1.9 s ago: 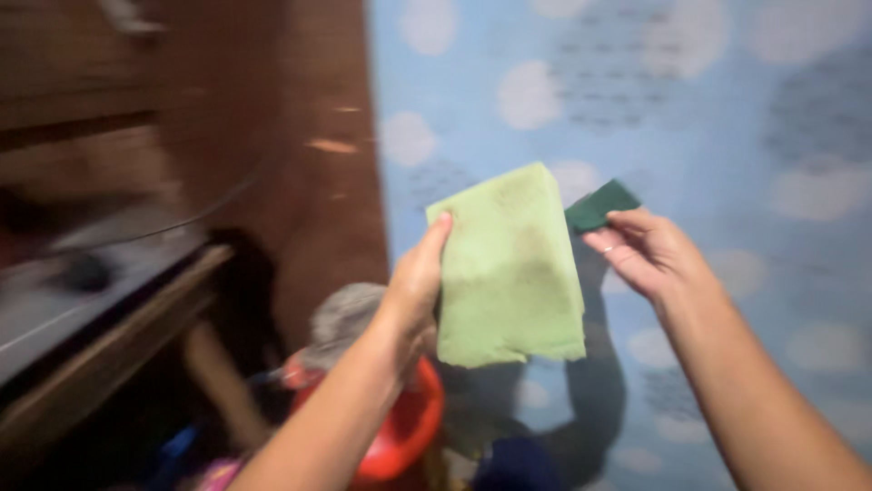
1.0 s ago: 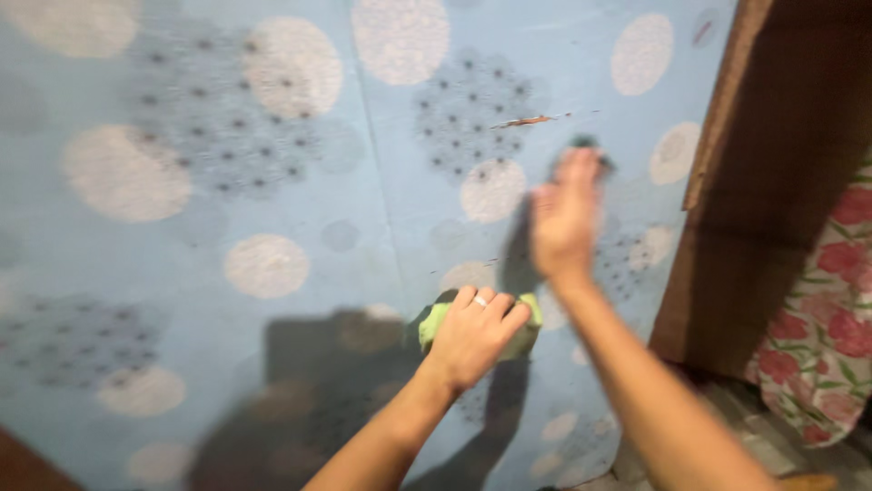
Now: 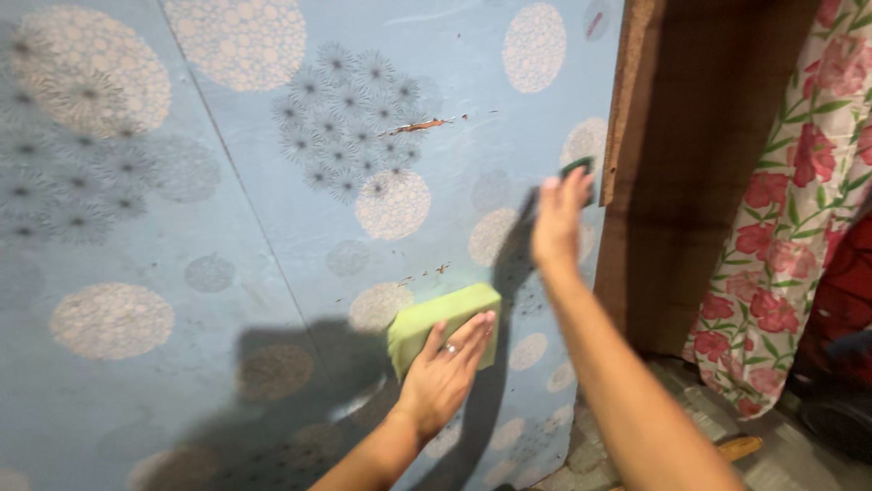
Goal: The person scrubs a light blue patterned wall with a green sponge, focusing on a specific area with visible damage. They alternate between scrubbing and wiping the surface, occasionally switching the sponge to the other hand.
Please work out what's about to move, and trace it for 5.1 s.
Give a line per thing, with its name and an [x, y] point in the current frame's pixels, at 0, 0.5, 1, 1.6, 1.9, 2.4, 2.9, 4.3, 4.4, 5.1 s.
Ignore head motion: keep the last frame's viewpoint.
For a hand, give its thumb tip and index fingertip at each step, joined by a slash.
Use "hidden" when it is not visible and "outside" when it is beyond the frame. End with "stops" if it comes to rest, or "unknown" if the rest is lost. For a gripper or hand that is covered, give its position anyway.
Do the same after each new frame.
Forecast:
large light green sponge: [444, 336] [461, 319] [467, 324] [380, 346] [356, 356] [493, 312] [563, 268] [457, 313] [480, 306] [420, 348]
small dark green scouring pad: [576, 179] [561, 189] [564, 187] [514, 195] [377, 226] [573, 169] [572, 171] [543, 174] [489, 180] [456, 222]
left hand: [458, 368]/[484, 325] [478, 355]/[506, 321] [487, 363]/[512, 323] [408, 377]/[443, 336] [417, 385]/[429, 349] [515, 346]/[544, 309] [596, 298]/[606, 263] [478, 349]/[508, 311] [514, 338]/[534, 305] [451, 376]/[476, 351]
right hand: [553, 185]/[584, 177] [530, 187]/[570, 171] [540, 185]/[561, 177] [493, 219]/[512, 183] [347, 283]/[347, 230] [564, 188]/[574, 160] [562, 191]/[574, 166] [523, 204]/[539, 155] [464, 225]/[470, 176] [434, 262]/[449, 213]

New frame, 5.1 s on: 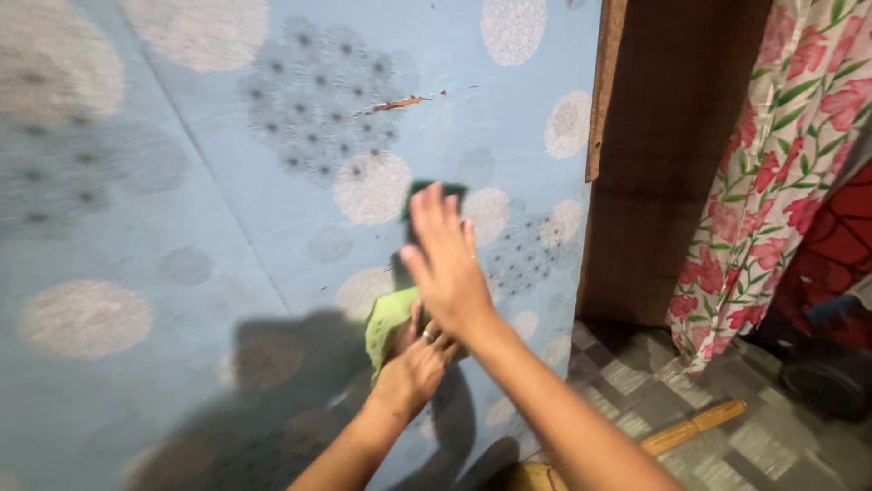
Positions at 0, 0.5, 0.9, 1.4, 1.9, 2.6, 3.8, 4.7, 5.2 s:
large light green sponge: [406, 333] [445, 315] [461, 306] [466, 304] [472, 302] [576, 269] [471, 316] [458, 325] [466, 323]
small dark green scouring pad: [437, 203] [560, 182] [586, 213] [584, 201] [586, 198] [563, 187] [593, 189] [556, 194] [561, 168]
left hand: [439, 360]/[464, 335] [462, 342]/[500, 304] [483, 334]/[514, 298] [497, 335]/[525, 298] [496, 336]/[528, 297] [603, 294]/[620, 270] [490, 350]/[518, 318] [485, 357]/[508, 329] [485, 357]/[516, 325]
right hand: [415, 245]/[431, 193] [533, 198]/[562, 167] [565, 212]/[594, 195] [570, 190]/[594, 184] [556, 193]/[587, 188] [522, 200]/[561, 176] [576, 180]/[604, 175] [524, 196]/[554, 181] [537, 183]/[560, 171]

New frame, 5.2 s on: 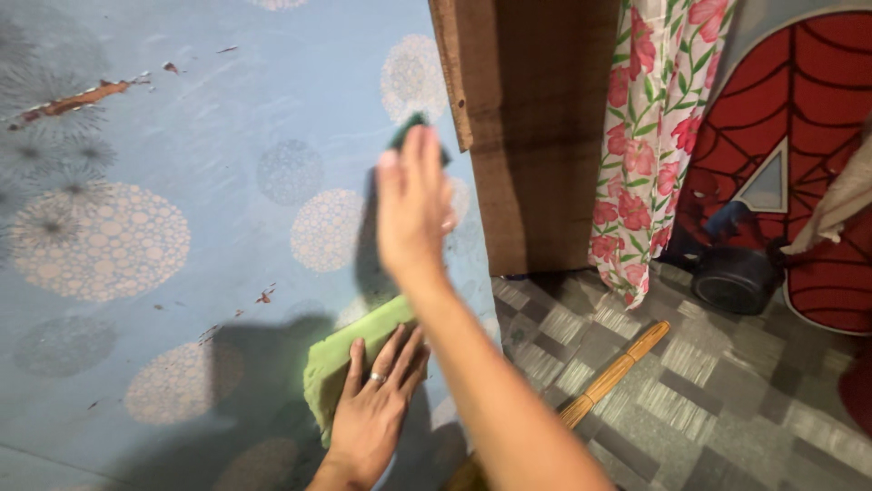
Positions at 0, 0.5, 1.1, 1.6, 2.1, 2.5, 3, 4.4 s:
large light green sponge: [360, 363] [359, 366] [278, 414] [221, 465] outside [399, 488] [532, 361] outside
small dark green scouring pad: [418, 142] [444, 149] [388, 215] [281, 293] [334, 341] [390, 390] [383, 406] [267, 481]
left hand: [394, 397]/[422, 345] [391, 398]/[416, 351] [317, 446]/[353, 391] outside/[312, 429] [313, 479]/[320, 456] [377, 434]/[392, 434] [391, 430]/[392, 417] outside
right hand: [391, 170]/[422, 145] [415, 148]/[447, 127] [375, 245]/[393, 224] [292, 320]/[293, 266] [349, 332]/[343, 321] [411, 408]/[397, 381] [522, 360]/[534, 363] [328, 469]/[319, 426]

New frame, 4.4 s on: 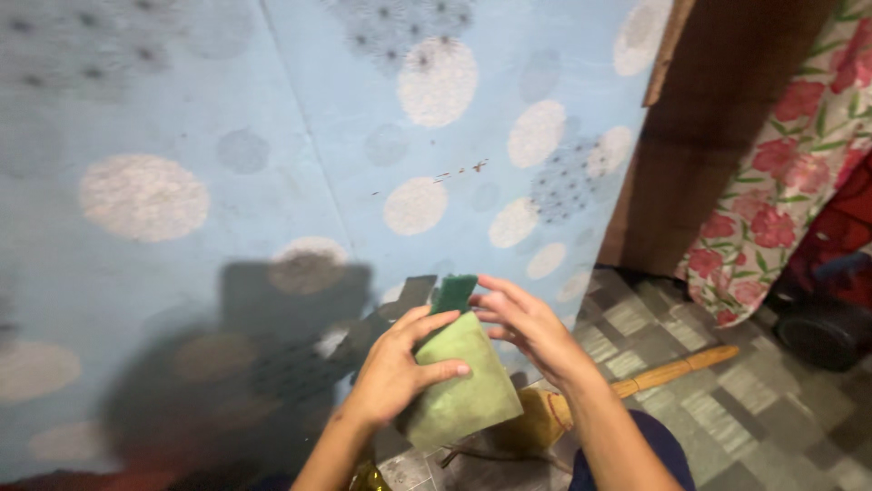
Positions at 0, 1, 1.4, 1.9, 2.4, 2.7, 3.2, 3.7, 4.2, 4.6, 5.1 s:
large light green sponge: [458, 383] [329, 320] [332, 317] [320, 326] [304, 329] [306, 330] [303, 330] [306, 327] [310, 327] [306, 330] [303, 330]
small dark green scouring pad: [454, 296] [481, 111] [467, 117] [465, 118] [382, 247] [367, 142] [372, 218] [396, 272] [390, 244] [352, 154] [372, 186]
left hand: [467, 374]/[454, 312] [338, 285]/[328, 238] [343, 286]/[333, 244] [333, 293]/[324, 251] [310, 290]/[302, 255] [310, 288]/[304, 256] [309, 286]/[305, 258] [311, 282]/[308, 259] stops
right hand: [494, 304]/[477, 285] [488, 124]/[494, 92] [472, 140]/[479, 95] [469, 144]/[475, 98] [368, 283]/[359, 241] [350, 201]/[355, 140] [361, 258]/[345, 210] [383, 313]/[362, 272] [368, 285]/[360, 235] [343, 211]/[339, 156] [360, 227]/[353, 175]

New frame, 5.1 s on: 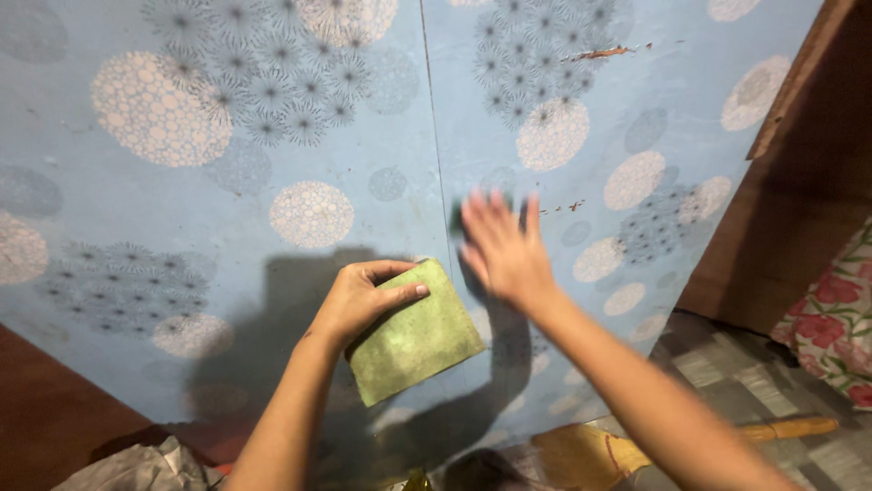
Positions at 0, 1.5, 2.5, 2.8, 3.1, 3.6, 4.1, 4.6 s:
large light green sponge: [414, 331] [417, 338] [429, 327] [474, 339] [488, 329] [481, 313] [533, 289] [528, 292]
small dark green scouring pad: [482, 217] [603, 178] [550, 241] [580, 238] [572, 236] [531, 253] [608, 242] [651, 256]
left hand: [425, 290]/[422, 272] [425, 291]/[420, 279] [431, 284]/[427, 272] [456, 312]/[440, 292] [470, 312]/[454, 291] [466, 310]/[450, 294] [518, 283]/[507, 266] [509, 287]/[499, 272]
right hand: [465, 251]/[469, 206] [568, 201]/[608, 162] [512, 258]/[553, 224] [546, 250]/[581, 218] [545, 260]/[568, 224] [516, 278]/[516, 244] [588, 249]/[610, 222] [643, 248]/[671, 234]

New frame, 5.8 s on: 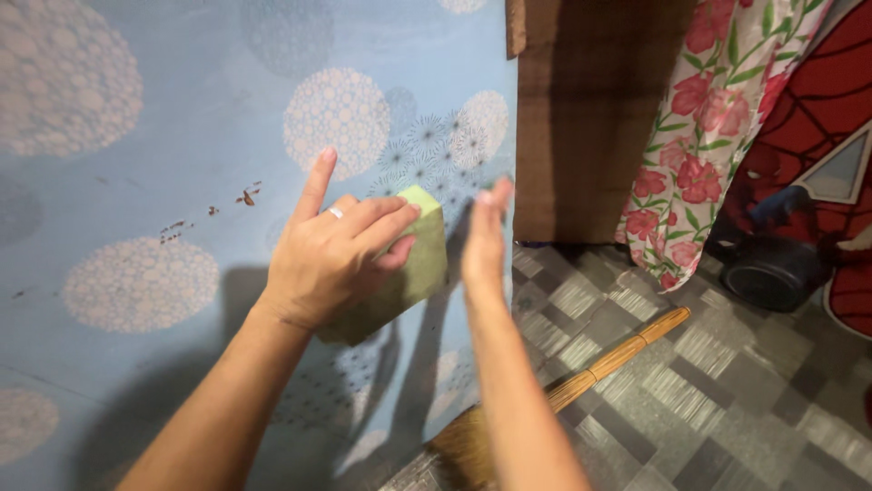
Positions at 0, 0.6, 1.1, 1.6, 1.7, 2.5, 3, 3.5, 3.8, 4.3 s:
large light green sponge: [388, 270] [361, 274] [350, 266] [350, 266] [349, 266] [343, 274] [345, 280] [338, 276] [346, 271] [349, 269]
small dark green scouring pad: [492, 196] [508, 189] [494, 170] [504, 67] [494, 73] outside [404, 20] [444, 140] [475, 224] [481, 219]
left hand: [401, 234]/[409, 210] [399, 250]/[407, 185] [390, 232]/[381, 168] [386, 233]/[381, 166] [384, 235]/[377, 169] [368, 247]/[366, 172] [360, 254]/[353, 192] [380, 234]/[362, 190] stops
right hand: [485, 195]/[505, 178] [496, 150]/[524, 145] [480, 125]/[512, 124] [473, 48]/[519, 36] [459, 45]/[508, 27] outside [377, 54]/[415, 9] [423, 154]/[452, 123] [472, 205]/[498, 199] [479, 210]/[494, 202]

